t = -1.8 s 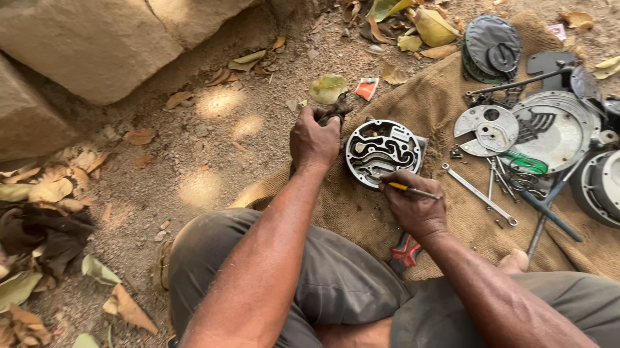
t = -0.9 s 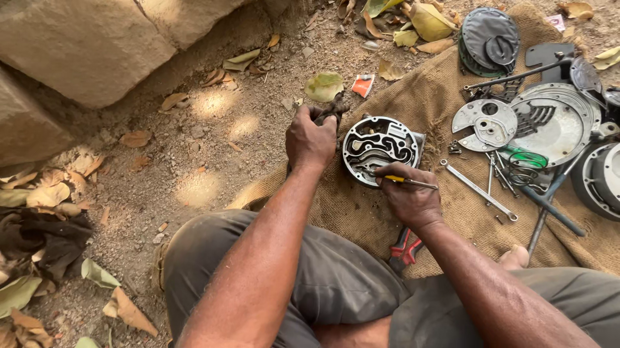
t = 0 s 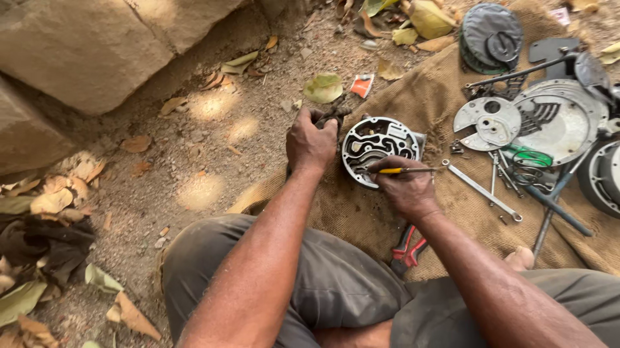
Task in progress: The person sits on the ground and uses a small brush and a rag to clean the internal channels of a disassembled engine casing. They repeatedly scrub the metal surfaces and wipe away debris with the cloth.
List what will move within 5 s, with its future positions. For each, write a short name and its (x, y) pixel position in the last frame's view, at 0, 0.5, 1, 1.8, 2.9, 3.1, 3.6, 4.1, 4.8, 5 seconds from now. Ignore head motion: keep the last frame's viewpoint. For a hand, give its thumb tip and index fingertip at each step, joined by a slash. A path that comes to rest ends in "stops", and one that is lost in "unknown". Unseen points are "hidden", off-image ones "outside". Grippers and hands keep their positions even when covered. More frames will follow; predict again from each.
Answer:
thin metal tool with yellow grip: (395, 170) (389, 174) (384, 173) (387, 170) (400, 159) stops
right hand: (367, 175)/(366, 170) (365, 173)/(362, 169) (366, 173)/(361, 169) (366, 174)/(362, 168) (377, 168)/(375, 164) stops

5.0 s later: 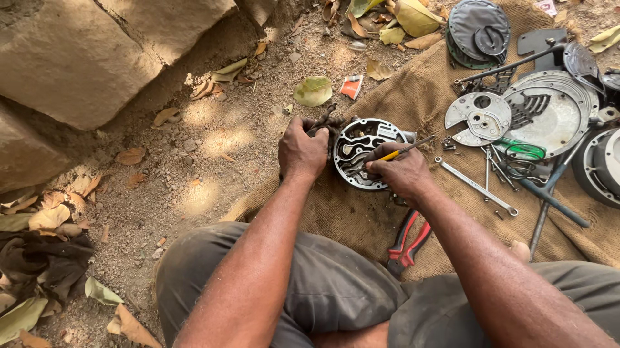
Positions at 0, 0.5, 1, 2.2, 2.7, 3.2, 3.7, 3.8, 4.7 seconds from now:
thin metal tool with yellow grip: (391, 156) (391, 154) (389, 156) (388, 159) (391, 157) (390, 159) (392, 154) (391, 156) (378, 145)
dark dirty rag: (324, 124) (325, 123) (323, 124) (325, 123) (324, 124) (323, 125) (326, 129) (328, 134) (326, 146)
left hand: (321, 131)/(313, 132) (321, 132)/(313, 131) (322, 131)/(314, 132) (323, 131)/(314, 131) (323, 133)/(316, 132) (322, 133)/(314, 132) (322, 135)/(315, 135) (322, 140)/(314, 138) (332, 163)/(318, 151)
right hand: (369, 167)/(369, 162) (369, 166)/(368, 162) (370, 168)/(369, 164) (363, 165)/(363, 162) (365, 164)/(365, 162) (364, 160)/(365, 160) (366, 154)/(368, 159) (365, 154)/(367, 159) (358, 149)/(361, 151)

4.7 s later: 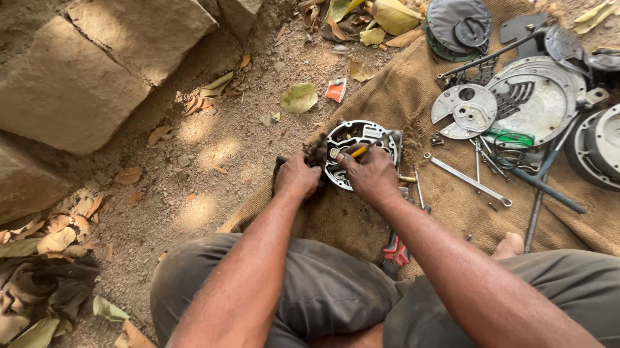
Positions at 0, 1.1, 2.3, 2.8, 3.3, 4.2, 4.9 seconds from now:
thin metal tool with yellow grip: (359, 151) (357, 159) (355, 158) (348, 165) (354, 157) (372, 140) (367, 147)
right hand: (340, 156)/(345, 158) (338, 169)/(336, 165) (338, 170)/(336, 164) (330, 172)/(330, 169) (334, 164)/(338, 164) (349, 148)/(349, 150) (345, 158)/(344, 157)

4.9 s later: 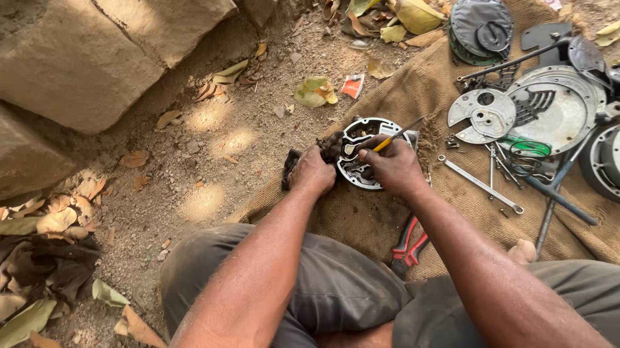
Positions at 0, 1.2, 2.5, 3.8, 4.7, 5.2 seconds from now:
thin metal tool with yellow grip: (385, 143) (369, 151) (430, 142) (395, 183) (548, 152) (445, 199)
dark dirty rag: (326, 149) (329, 147) (326, 160) (286, 150) (282, 149) (324, 205)
round metal casing with channels: (374, 153) (379, 151) (370, 155) (358, 161) (369, 177) (369, 177)
left hand: (327, 172)/(318, 155) (329, 169)/(317, 152) (334, 169)/(330, 159) (282, 160)/(290, 152) (278, 145)/(282, 140) (329, 186)/(331, 187)
right hand: (361, 153)/(360, 152) (349, 157)/(350, 154) (401, 161)/(414, 142) (381, 186)/(398, 166) (552, 117)/(546, 116) (442, 218)/(453, 222)

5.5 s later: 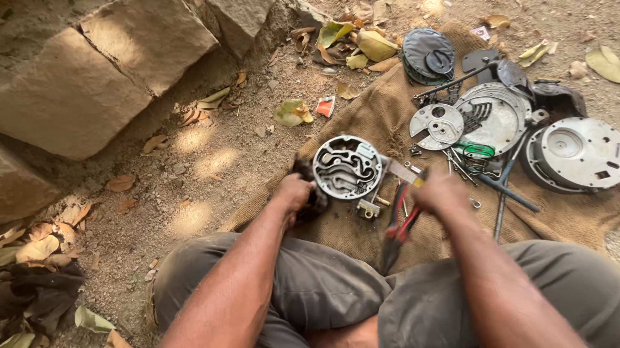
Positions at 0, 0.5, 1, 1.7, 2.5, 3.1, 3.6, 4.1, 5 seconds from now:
thin metal tool with yellow grip: (418, 183) (450, 147) (385, 167) (417, 158) (392, 193) (348, 192) (338, 187) (397, 152) (440, 116)
dark dirty rag: (310, 193) (304, 169) (327, 184) (307, 179) (349, 181) (336, 178) (331, 183) (335, 177) (321, 174)
red and black pliers: (399, 228) (405, 179) stops
left hand: (313, 186)/(313, 183) (299, 162)/(303, 160) (324, 166)/(331, 166) (298, 153)/(305, 154) (333, 161)/(332, 156) (338, 175)/(345, 179) (324, 155)/(336, 170) (323, 151)/(331, 157) (306, 151)/(305, 154)
right hand: (417, 191)/(427, 176) (476, 119)/(450, 130) (406, 154)/(392, 161) (407, 153)/(403, 153) (383, 165)/(383, 168) (331, 190)/(327, 178) (333, 191)/(328, 179) (427, 129)/(404, 134) (414, 133)/(415, 131)

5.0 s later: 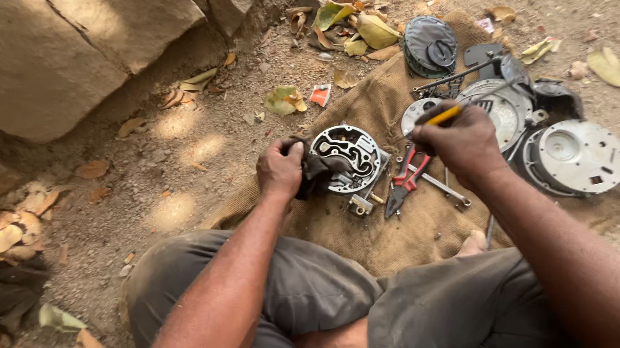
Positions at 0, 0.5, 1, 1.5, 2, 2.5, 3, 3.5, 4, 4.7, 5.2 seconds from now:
thin metal tool with yellow grip: (446, 115) (403, 174) (404, 165) (401, 158) (404, 156) (410, 156) (405, 159) (415, 159) (418, 157) (418, 159) (420, 154)
dark dirty rag: (315, 170) (322, 178) stops
left hand: (300, 145)/(298, 148) (309, 179)/(298, 173) (312, 181)/(300, 175) stops
right hand: (417, 132)/(418, 129) (388, 175)/(387, 169) (381, 168)/(390, 170) (382, 166)/(388, 164) (388, 162)/(390, 162) (389, 165)/(390, 164) (384, 170)/(389, 169) (389, 167)/(392, 166) (390, 165)/(392, 165) (390, 164)/(393, 163) (393, 161)/(394, 160)

